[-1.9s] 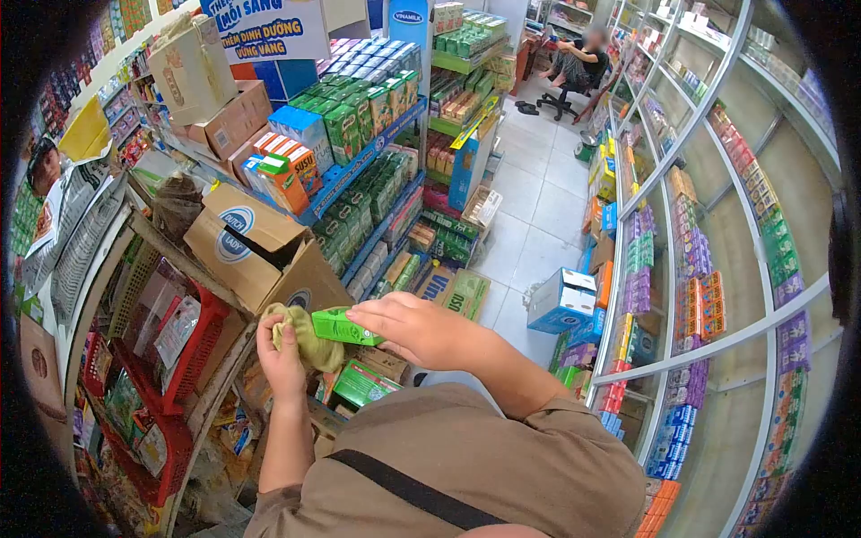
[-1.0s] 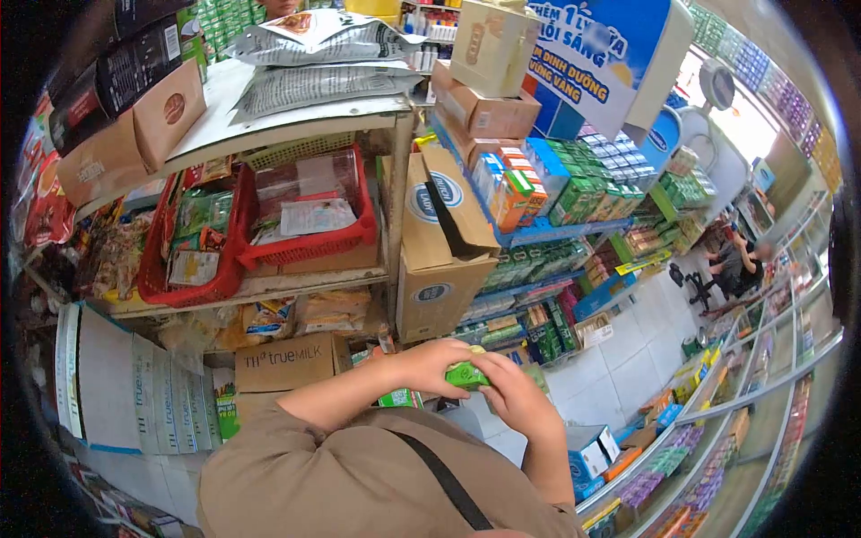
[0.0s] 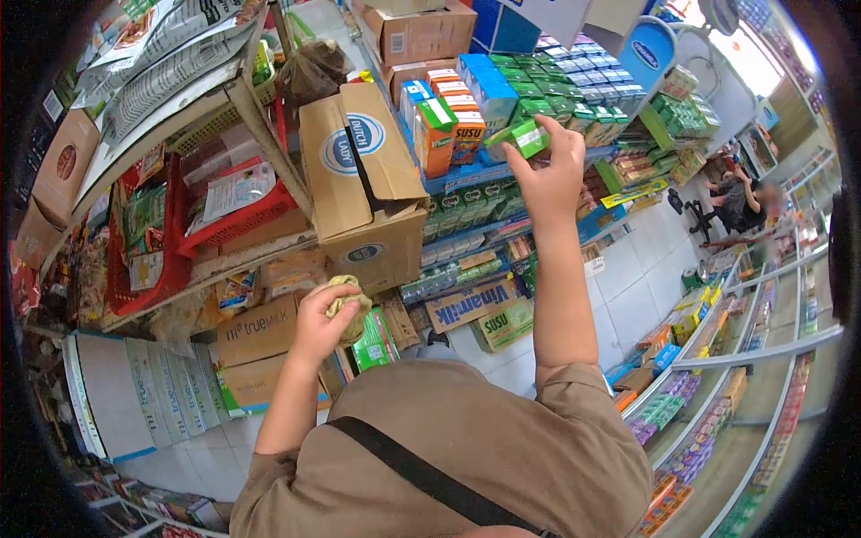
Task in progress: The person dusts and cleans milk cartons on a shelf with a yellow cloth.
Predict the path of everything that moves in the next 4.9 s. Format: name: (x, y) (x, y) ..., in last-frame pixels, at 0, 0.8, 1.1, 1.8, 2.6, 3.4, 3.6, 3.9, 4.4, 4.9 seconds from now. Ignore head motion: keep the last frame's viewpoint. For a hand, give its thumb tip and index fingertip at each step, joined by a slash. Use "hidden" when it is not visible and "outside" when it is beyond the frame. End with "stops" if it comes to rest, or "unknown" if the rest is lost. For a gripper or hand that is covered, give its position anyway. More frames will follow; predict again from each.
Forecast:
yellow cloth: (348, 307) (355, 299) (370, 297) (416, 351) (484, 348) (487, 373) (519, 378) (567, 385) (601, 390) (632, 392)
light green milk carton: (518, 140) (502, 131) stops
single green Milo carton: (531, 110) (531, 110) (536, 136) (395, 318) (430, 312) (487, 327) (511, 324) (546, 319) (571, 324) (587, 328)
left hand: (357, 305)/(356, 292) (362, 301)/(361, 289) (376, 298)/(372, 284) (398, 365)/(399, 308) (438, 362)/(451, 301) (484, 369)/(500, 348) (512, 374)/(524, 348) (551, 350)/(567, 339) (594, 368)/(597, 340) (622, 377)/(616, 339)
right hand: (509, 146)/(540, 118) (527, 139)/(540, 110) (532, 143)/(553, 126) (419, 344)/(416, 300) (518, 371)/(524, 360) (493, 376)/(511, 367) (516, 383)/(551, 362) (563, 392)/(578, 376) (600, 390)/(614, 375) (628, 382)/(657, 354)

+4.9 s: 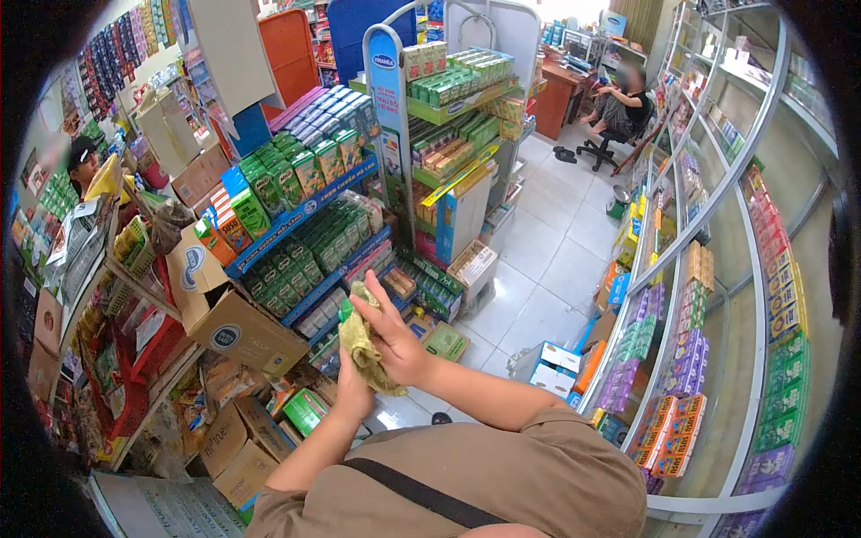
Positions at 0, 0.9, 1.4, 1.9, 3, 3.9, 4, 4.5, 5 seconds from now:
yellow cloth: (363, 347) (371, 362) (361, 375) (346, 379) (309, 422) (333, 393) (348, 388) (356, 387) (353, 380)
single green Milo carton: (347, 315) (353, 309) (340, 325) (321, 334) (291, 387) (313, 364) (321, 361) (329, 359) (318, 359)
left hand: (361, 339)/(356, 310) (344, 330)/(359, 307) (328, 376)/(340, 334) (294, 358)/(348, 339) (306, 403)/(292, 369) (308, 371)/(309, 361) (324, 371)/(316, 352) (339, 367)/(336, 351) (324, 362)/(318, 345)
right hand: (365, 340)/(350, 301) (385, 372)/(372, 343) (369, 369)/(346, 341) (358, 370)/(333, 348) (291, 393)/(276, 372) (323, 379)/(320, 354) (336, 362)/(333, 350) (359, 379)/(340, 338) (357, 366)/(349, 346)

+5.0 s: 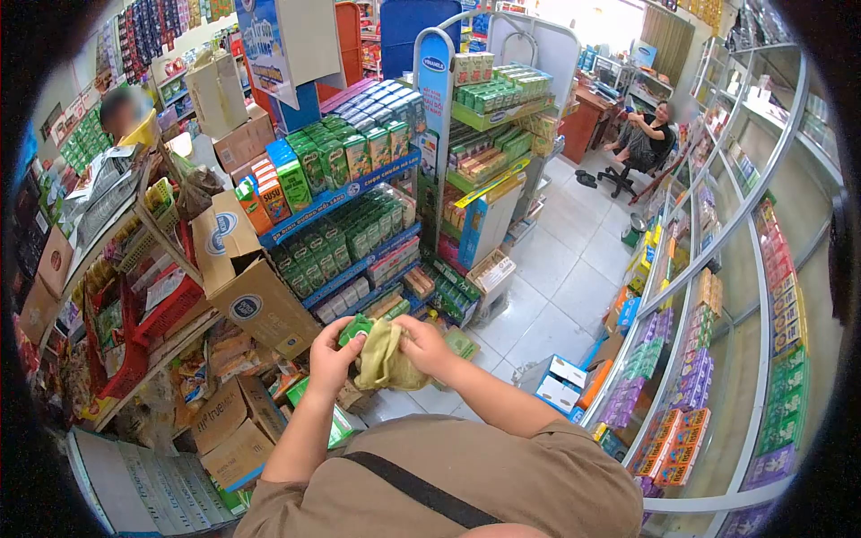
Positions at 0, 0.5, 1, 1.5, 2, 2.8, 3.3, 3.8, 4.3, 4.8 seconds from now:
yellow cloth: (386, 358) (396, 345) (413, 308) (433, 288) (470, 292) (401, 339) (421, 354) (474, 368) (477, 378) (480, 386)
single green Milo carton: (355, 332) (358, 333) (379, 354) (400, 357) (392, 351) (363, 338) (292, 186) (326, 166) (315, 173) (316, 177)
left hand: (362, 335)/(356, 318) (363, 337)/(350, 315) (379, 370)/(362, 346) (391, 387)/(380, 374) (378, 384)/(368, 379) (368, 353)/(339, 341) (291, 191)/(271, 174) (326, 160)/(313, 140) (317, 169)/(309, 150) (338, 265)/(336, 235)
right hand: (393, 344)/(386, 323) (399, 323)/(390, 312) (431, 283)/(408, 281) (465, 267)/(425, 264) (488, 268)/(461, 265) (403, 312)/(398, 303) (427, 329)/(422, 328) (488, 349)/(484, 345) unknown

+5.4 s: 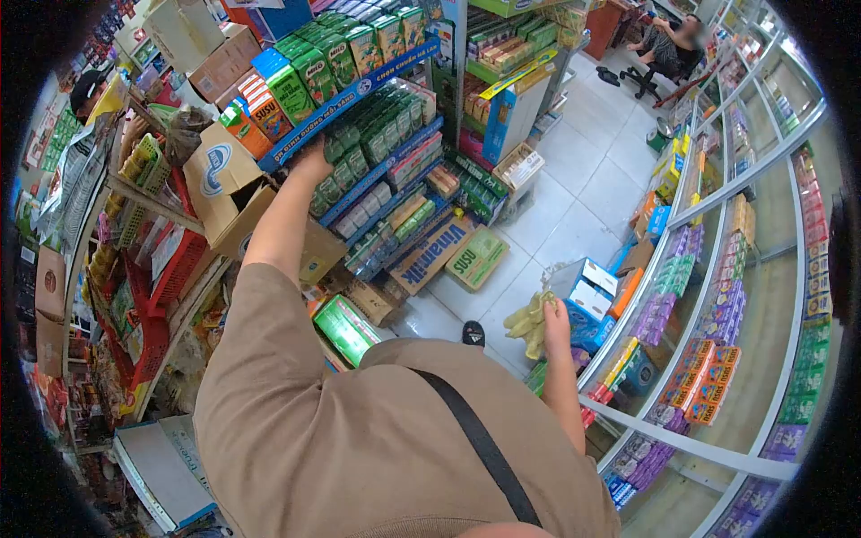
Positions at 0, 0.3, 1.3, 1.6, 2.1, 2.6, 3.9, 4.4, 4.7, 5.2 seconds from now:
yellow cloth: (529, 324) (535, 318) (476, 237) (470, 251) (480, 256) (488, 259) (430, 253) (449, 263) (481, 210) (426, 255)
green Milo four-pack: (327, 159) (373, 139) (445, 331) (455, 300) (496, 341) (462, 272) (456, 305) (431, 281) (456, 279) (396, 246)
left hand: (329, 169)/(319, 129) (356, 166)/(353, 135) (460, 308)/(459, 274) (443, 333)/(441, 299) (461, 351)/(487, 312) (468, 324)/(449, 266) (453, 305)/(468, 300) (428, 297)/(461, 295) (447, 325)/(463, 288) (379, 304)/(417, 261)
right hand: (547, 303)/(545, 296) (553, 297)/(553, 290) (445, 281)/(432, 256) (470, 243)/(462, 235) (445, 313)/(428, 318) (484, 248)/(471, 231) (437, 260)/(426, 237) (454, 291)/(450, 259) (485, 215)/(476, 192) (429, 306)/(411, 273)

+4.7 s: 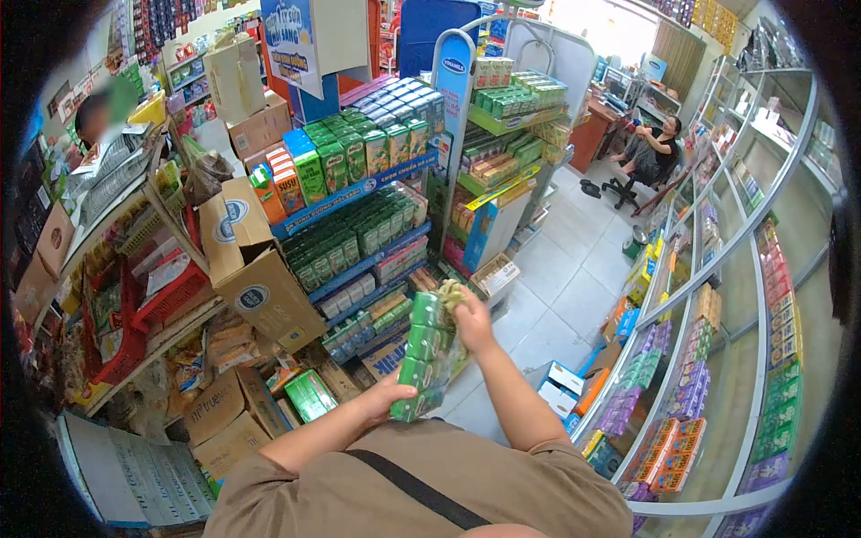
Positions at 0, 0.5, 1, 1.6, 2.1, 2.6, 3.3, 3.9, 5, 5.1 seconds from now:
yellow cloth: (452, 301) (404, 325) (430, 312) (413, 287) (399, 353) (375, 358) (459, 321) (417, 424) (391, 315) (400, 316)
green Milo four-pack: (425, 355) (380, 316) (390, 327) (390, 336) (362, 318) (356, 315) (392, 341) (430, 464) (438, 326) (443, 323)
left hand: (413, 390)/(430, 365) (361, 357)/(395, 333) (366, 373)/(404, 333) (368, 370)/(404, 347) (329, 349)/(377, 324) (339, 359)/(376, 325) (339, 395)/(395, 348) (328, 480)/(406, 396) (424, 383)/(405, 321) (417, 372)/(413, 323)
right hand: (454, 305)/(449, 287) (400, 367)/(390, 337) (428, 310)/(429, 278) (402, 329)/(408, 283) (398, 359)/(393, 319) (373, 367)/(379, 329) (457, 305)/(443, 284) (431, 439)/(380, 373) (422, 361)/(467, 292) (444, 334)/(459, 290)

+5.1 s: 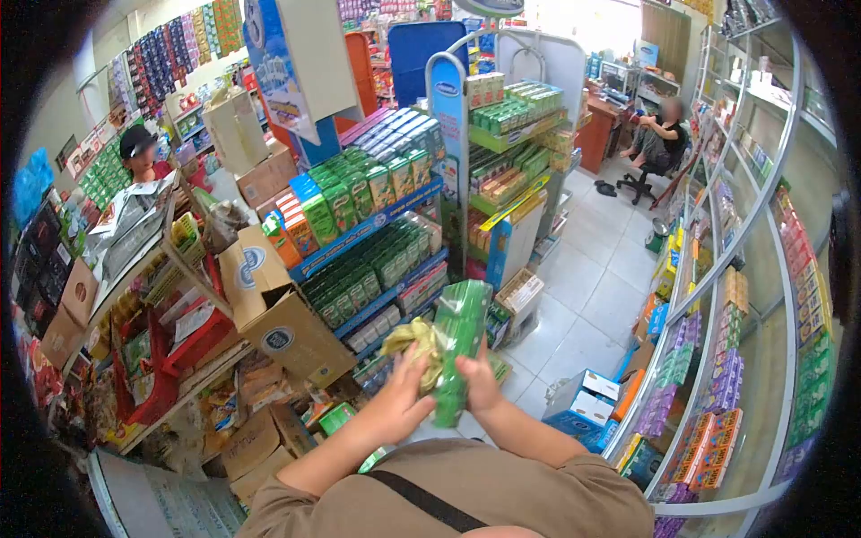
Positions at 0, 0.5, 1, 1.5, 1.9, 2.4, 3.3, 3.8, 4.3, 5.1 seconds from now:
yellow cloth: (413, 347) (402, 301) (398, 306) (405, 325) (449, 361) (427, 369) (389, 362) (401, 389) (398, 401) (348, 379)
green Milo four-pack: (457, 350) (422, 382) (427, 382) (442, 378) (485, 348) (456, 366) (424, 394) (426, 397) (425, 397) (410, 398)
left hand: (434, 399)/(427, 352) (421, 360)/(424, 331) (400, 342)/(394, 308) (416, 359)/(409, 330) (451, 401)/(456, 368) (426, 373)/(431, 357) (377, 349)/(387, 337) (389, 371)/(404, 365) (391, 382)/(413, 378) (340, 352)/(373, 357)
right hand: (457, 360)/(471, 315) (430, 374)/(416, 362) (429, 387)/(428, 339) (450, 379)/(438, 357) (492, 345)/(479, 333) (473, 363)/(455, 345) (440, 394)/(427, 376) (446, 383)/(427, 380) (440, 388)/(431, 374) (431, 414)/(421, 372)

